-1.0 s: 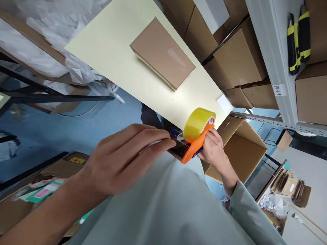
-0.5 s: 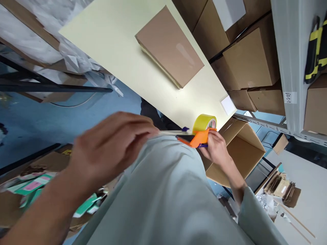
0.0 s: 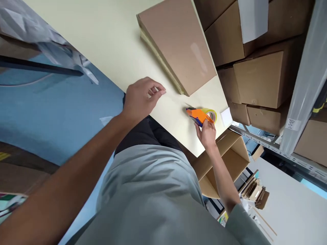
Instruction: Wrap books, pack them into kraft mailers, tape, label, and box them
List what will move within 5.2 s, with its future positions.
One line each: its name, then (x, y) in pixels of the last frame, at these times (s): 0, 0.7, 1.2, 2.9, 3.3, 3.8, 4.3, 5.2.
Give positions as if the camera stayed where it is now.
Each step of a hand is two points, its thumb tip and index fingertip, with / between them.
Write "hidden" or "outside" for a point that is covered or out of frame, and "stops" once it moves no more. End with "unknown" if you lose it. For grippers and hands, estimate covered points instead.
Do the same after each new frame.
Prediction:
small kraft mailer box: (177, 45) (177, 45) (183, 39) (155, 59) (163, 65) (165, 66) (154, 51) (160, 63)
orange tape dispenser with yellow roll: (201, 116) (195, 115) (179, 117) (165, 99) (177, 120) (201, 92) (172, 105) (196, 98)
left hand: (165, 90)/(165, 93) (173, 78)/(157, 67) (189, 76)/(183, 66) (153, 24)/(149, 37) (161, 33)/(160, 44) (164, 32)/(161, 40) (187, 79)/(188, 73) (173, 103)/(180, 95)
right hand: (195, 123)/(201, 121) (188, 120)/(193, 117) (176, 123)/(178, 122) (175, 109)/(169, 106) (185, 126)/(183, 119) (208, 102)/(206, 99) (177, 116)/(174, 110) (201, 105)/(201, 102)

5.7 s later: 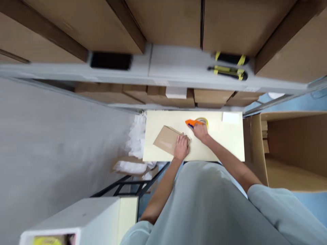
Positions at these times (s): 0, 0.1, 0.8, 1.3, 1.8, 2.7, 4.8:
small kraft mailer box: (170, 140) (169, 141) (169, 149) (169, 149) (173, 144) (179, 137) (200, 133)
orange tape dispenser with yellow roll: (197, 124) (196, 126) (177, 57) (182, 58) stops
left hand: (188, 146)/(189, 138) (189, 146)/(189, 138) (162, 75)/(167, 62) (165, 132)/(168, 132) (168, 133)/(165, 132) (170, 134)/(169, 133) (224, 122)/(221, 120)
right hand: (191, 129)/(194, 128) (191, 130)/(194, 127) (174, 66)/(180, 60) (188, 103)/(196, 92) (189, 142)/(189, 140) (195, 140)/(197, 137) (236, 122)/(234, 120)

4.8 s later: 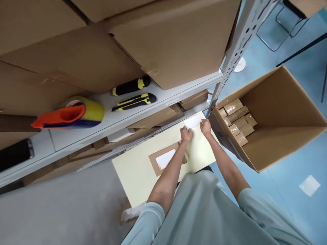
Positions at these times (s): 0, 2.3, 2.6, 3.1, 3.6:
white shipping label: (193, 122) (171, 144) (160, 181) (146, 205) (136, 228)
left hand: (191, 128)/(188, 127) (162, 143)/(164, 151) (147, 184)/(155, 184) (129, 229)/(139, 212) outside/(130, 236)
right hand: (201, 122)/(200, 120) (191, 128)/(186, 121) (177, 138)/(177, 139) (156, 203)/(164, 183) (145, 226)/(158, 198)

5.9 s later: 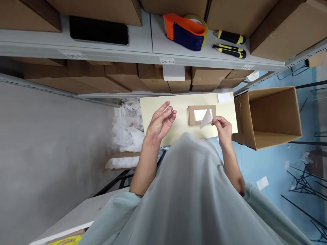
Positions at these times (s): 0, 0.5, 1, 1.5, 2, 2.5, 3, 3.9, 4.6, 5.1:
white shipping label: (206, 119) (224, 114) (229, 112) (219, 113) (215, 117) (213, 119) (207, 115) (203, 114) stops
left hand: (172, 111)/(168, 103) (198, 111)/(193, 104) (211, 112)/(206, 108) (215, 114)/(209, 116) (209, 119)/(203, 118) (206, 119)/(201, 120) (198, 113)/(196, 113) (194, 114)/(193, 114) (198, 116)/(193, 111) (209, 118)/(206, 110)
right hand: (214, 120)/(213, 121) (229, 116)/(228, 117) (232, 112)/(230, 114) (211, 127)/(211, 129) (226, 114)/(223, 115) (221, 116)/(219, 117) (218, 114)/(217, 115) (211, 113)/(211, 115) (208, 115)/(210, 113) (204, 117)/(202, 110)

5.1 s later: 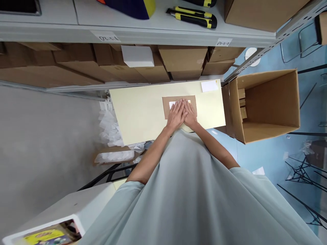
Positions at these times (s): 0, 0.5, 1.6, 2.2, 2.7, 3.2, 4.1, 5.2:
small kraft mailer box: (179, 107) (179, 107) (180, 109) (229, 141) (262, 189) (269, 181) (301, 119) (247, 104)
white shipping label: (180, 105) (180, 105) (180, 108) (235, 139) (267, 192) (275, 182) (303, 115) (247, 100)
left hand: (185, 112)/(183, 102) (183, 115)/(178, 105) (163, 112)/(163, 111) (211, 137)/(209, 131) (252, 178)/(252, 168) (262, 176)/(261, 167) (289, 129)/(282, 123) (243, 107)/(240, 105)
right hand: (182, 111)/(180, 102) (187, 110)/(188, 101) (193, 114)/(196, 110) (232, 157)/(234, 149) (256, 201)/(252, 192) unknown

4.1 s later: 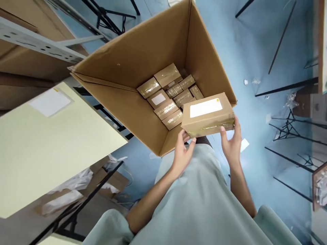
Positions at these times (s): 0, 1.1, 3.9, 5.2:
small kraft mailer box: (207, 115) (182, 89) (179, 100) hidden
white shipping label: (206, 108) (180, 83) hidden hidden
left hand: (195, 137)/(189, 127) (178, 94)/(175, 92) (175, 98)/(172, 96) outside

